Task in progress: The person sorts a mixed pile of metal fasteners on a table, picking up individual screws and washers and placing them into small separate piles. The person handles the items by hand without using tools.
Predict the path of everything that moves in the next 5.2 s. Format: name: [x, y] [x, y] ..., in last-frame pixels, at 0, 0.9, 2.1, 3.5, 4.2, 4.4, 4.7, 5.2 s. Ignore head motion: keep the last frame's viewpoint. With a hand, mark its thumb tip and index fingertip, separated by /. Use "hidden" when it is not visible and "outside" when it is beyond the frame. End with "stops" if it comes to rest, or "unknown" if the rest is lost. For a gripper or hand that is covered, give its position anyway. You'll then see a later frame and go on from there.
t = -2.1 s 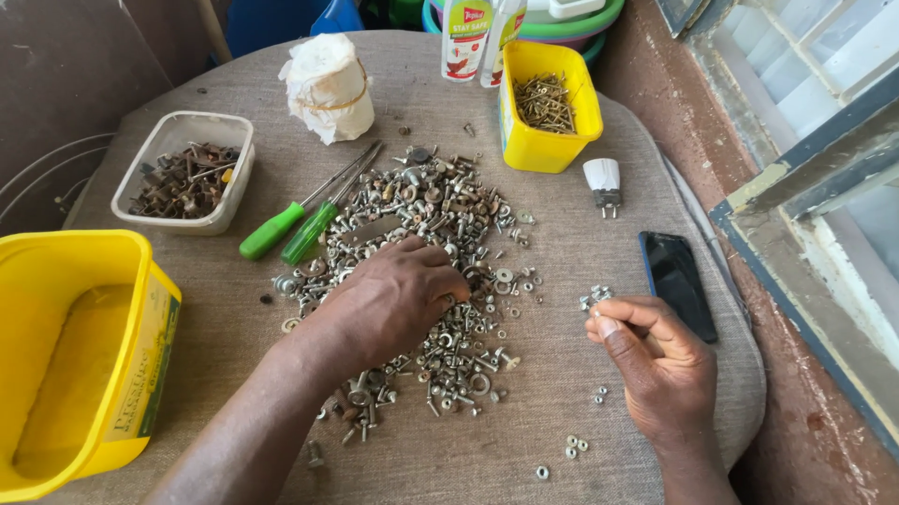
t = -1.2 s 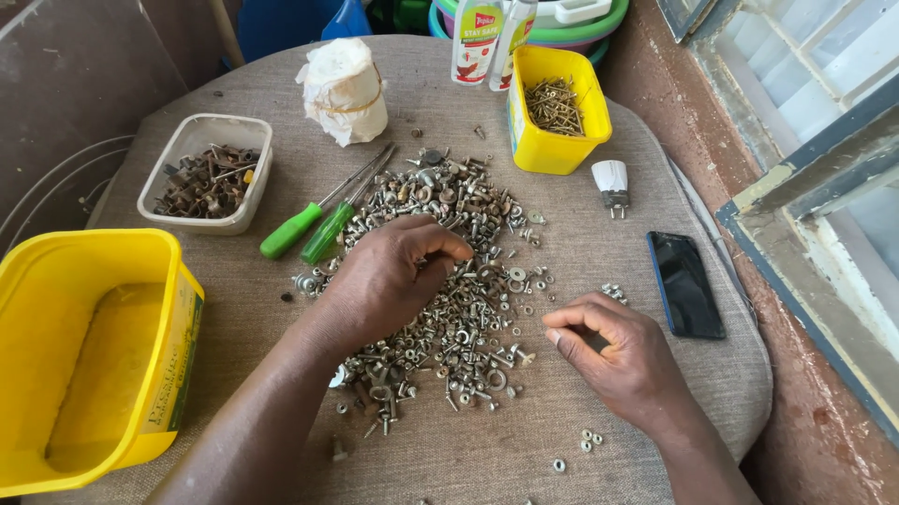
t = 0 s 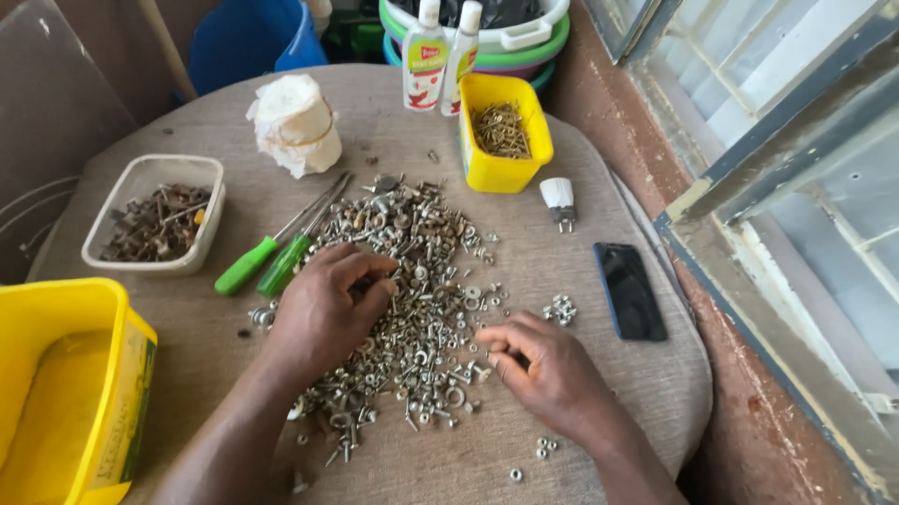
small silver screw: hidden hidden hidden hidden [477, 315] [486, 314] [499, 309] [536, 295]
left hand: [388, 282]/[393, 265] [428, 323]/[430, 305] [396, 308]/[429, 295] [407, 306]/[429, 291] [408, 307]/[427, 291] [406, 308]/[427, 292] [406, 307]/[428, 291] [406, 313]/[421, 295]
right hand: [494, 361]/[479, 343] [515, 361]/[511, 355] [461, 369]/[455, 332] [454, 335]/[448, 322] [490, 322]/[477, 311] [493, 321]/[482, 307] [504, 317]/[496, 304] [539, 299]/[542, 287]

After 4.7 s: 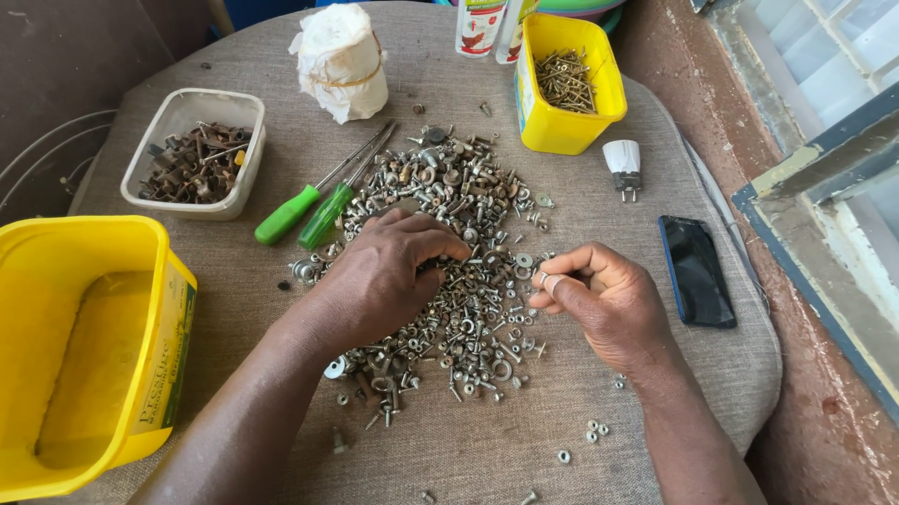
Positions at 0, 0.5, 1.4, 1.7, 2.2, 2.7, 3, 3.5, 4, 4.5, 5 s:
small silver screw: [544, 279] [587, 266] [624, 280] hidden hidden hidden hidden hidden hidden hidden hidden
small silver hex nut: hidden hidden hidden hidden hidden [509, 289] [563, 333] [605, 402] [630, 414] stops
left hand: [446, 270]/[469, 254] [446, 276]/[461, 258] [439, 273]/[461, 249] [435, 275]/[463, 248] [439, 269]/[465, 252] [440, 275]/[462, 255] [453, 279]/[472, 263] [480, 308]/[484, 294] [460, 338]/[475, 318] [453, 356]/[455, 337] [453, 359]/[450, 351]
right hand: [549, 288]/[540, 273] [590, 272]/[594, 259] [627, 313]/[631, 266] [580, 309]/[561, 286] [527, 299]/[511, 278] [510, 287]/[519, 295] [574, 332]/[566, 349] [601, 404]/[589, 390] [656, 378]/[641, 356] [647, 372]/[642, 355] [635, 374]/[630, 355]

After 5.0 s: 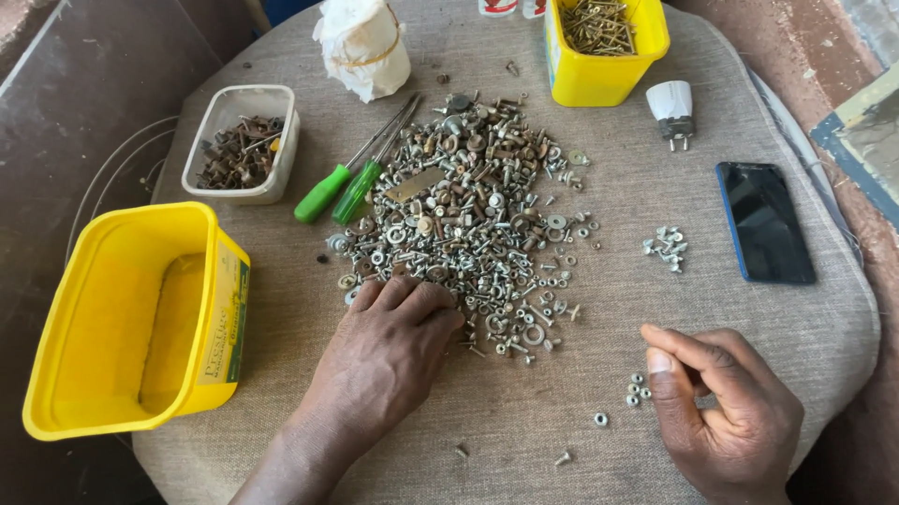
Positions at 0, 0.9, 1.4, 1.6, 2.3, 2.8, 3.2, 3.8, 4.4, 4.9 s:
left hand: [458, 334]/[458, 326] [502, 355]/[504, 336] [521, 363]/[496, 364] [513, 375]/[508, 360] [513, 366]/[499, 357] [481, 345]/[479, 341] [465, 303]/[471, 301] [470, 323]/[470, 322] [461, 306]/[475, 292] [476, 295]/[473, 305]
right hand: [657, 348]/[651, 328] [647, 344]/[639, 327] [748, 255]/[798, 227] [717, 235]/[799, 196] [762, 298]/[833, 258] [517, 348]/[518, 334] [558, 323]/[546, 295] [552, 323]/[539, 305] [506, 318]/[507, 295] [504, 311]/[506, 310]

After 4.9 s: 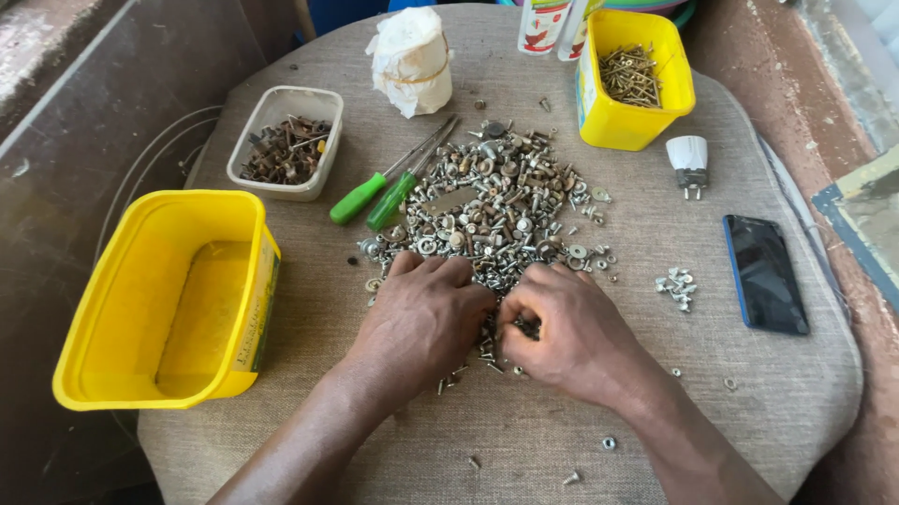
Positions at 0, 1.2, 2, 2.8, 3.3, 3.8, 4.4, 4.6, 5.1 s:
small silver hex nut: hidden [513, 350] hidden [631, 393] hidden hidden hidden hidden hidden
left hand: [483, 308]/[478, 318] [509, 359]/[530, 346] [523, 359]/[503, 360] [602, 389]/[599, 402] [526, 333]/[525, 308] [509, 302]/[489, 305] [483, 284]/[484, 287] [481, 283]/[483, 289] [507, 332]/[493, 314]
right hand: [507, 326]/[508, 326] [656, 418]/[642, 385] [655, 418]/[649, 389] [660, 409]/[652, 393] [607, 365]/[599, 350] [562, 321]/[554, 287] [564, 309]/[561, 300] [582, 305]/[576, 298] [569, 306]/[564, 298]

